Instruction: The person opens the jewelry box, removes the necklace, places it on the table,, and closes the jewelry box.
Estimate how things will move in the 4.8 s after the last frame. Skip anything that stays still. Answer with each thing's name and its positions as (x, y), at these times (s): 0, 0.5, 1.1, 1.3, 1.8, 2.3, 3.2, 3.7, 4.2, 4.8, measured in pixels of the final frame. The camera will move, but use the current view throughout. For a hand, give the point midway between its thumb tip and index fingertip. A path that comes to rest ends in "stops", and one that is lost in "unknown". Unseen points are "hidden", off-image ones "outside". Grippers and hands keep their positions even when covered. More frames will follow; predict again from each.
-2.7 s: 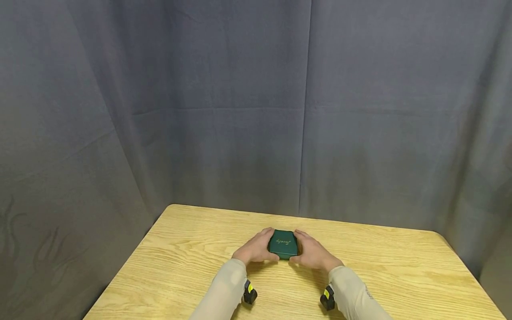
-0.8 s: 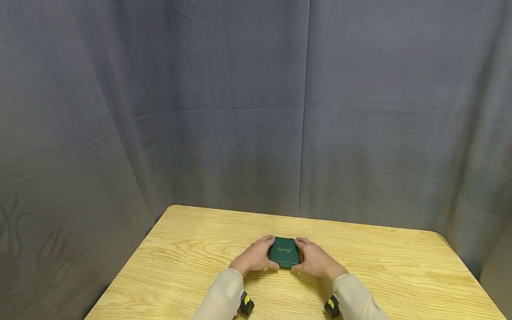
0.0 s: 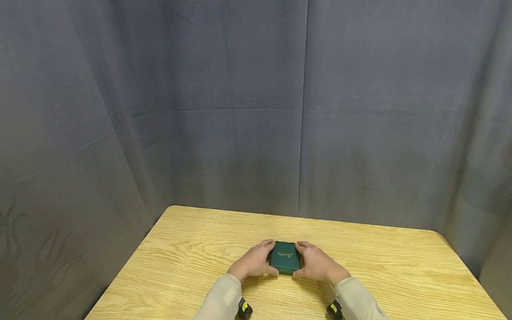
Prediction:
green jewelry box lid with gold lettering: (285, 255) (286, 257) (286, 260) (287, 262) (288, 265) (288, 269) (290, 275) (291, 277) stops
green jewelry box base with black lining: (285, 261) (286, 264) (286, 266) (287, 268) (288, 271) (288, 275) (290, 281) (291, 284) stops
left hand: (278, 251) (279, 252) (279, 255) (279, 256) (280, 259) (281, 263) (283, 269) (283, 272) (281, 271) (279, 274)

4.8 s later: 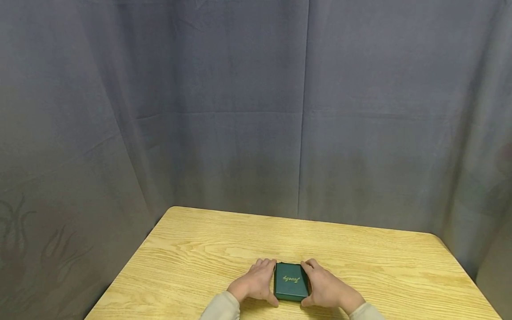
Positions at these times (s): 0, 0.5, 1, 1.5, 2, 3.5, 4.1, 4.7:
green jewelry box lid with gold lettering: (290, 280) (290, 280) (291, 278) (290, 275) (291, 272) (293, 266) stops
green jewelry box base with black lining: (290, 286) (290, 286) (291, 284) (290, 281) (291, 278) (293, 273) stops
left hand: (279, 274) (280, 274) (280, 272) (280, 270) (279, 265) (282, 260) stops
right hand: (297, 275) (296, 275) (296, 274) (296, 271) (296, 267) (299, 262) stops

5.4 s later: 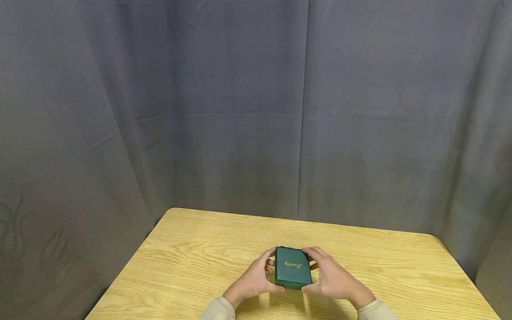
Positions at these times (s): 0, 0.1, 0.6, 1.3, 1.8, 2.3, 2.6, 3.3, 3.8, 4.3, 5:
green jewelry box lid with gold lettering: (293, 266) (293, 265) (292, 265) (294, 264) (295, 265) (298, 265) (300, 266) (305, 267) (309, 268) (314, 269) (321, 270)
green jewelry box base with black lining: (292, 274) (292, 274) (290, 274) (291, 273) (289, 272) (287, 271) (285, 271) stops
right hand: (297, 261) (297, 260) (297, 261) (297, 260) (299, 260) (302, 260) (305, 260) (308, 261) (313, 262) (317, 263) (324, 265)

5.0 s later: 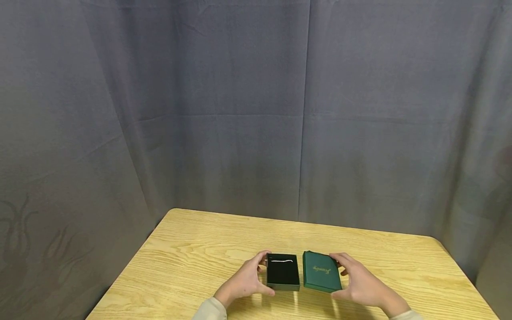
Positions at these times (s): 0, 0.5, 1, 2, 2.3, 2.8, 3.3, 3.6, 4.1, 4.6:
green jewelry box lid with gold lettering: (322, 271) (333, 274) (343, 279) (356, 286) (360, 287) (364, 289) (368, 291) stops
green jewelry box base with black lining: (282, 271) (281, 274) (280, 277) (279, 281) (278, 283) stops
left hand: (274, 264) (273, 266) (271, 268) (271, 274) (270, 275) stops
right hand: (325, 266) (335, 269) (344, 273) (357, 281) (361, 282) (366, 284) (370, 286) stops

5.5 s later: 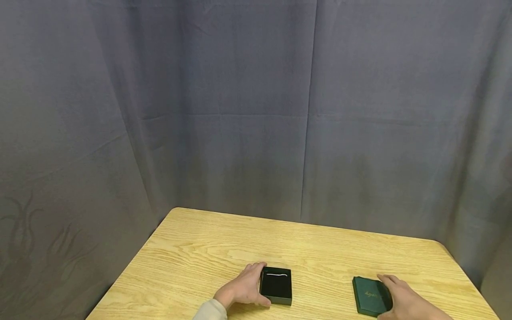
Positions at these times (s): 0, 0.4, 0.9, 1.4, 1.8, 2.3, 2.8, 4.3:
right hand: (370, 287) (355, 278) (339, 273) (324, 271) (314, 268) (302, 266) (292, 266) (284, 271)

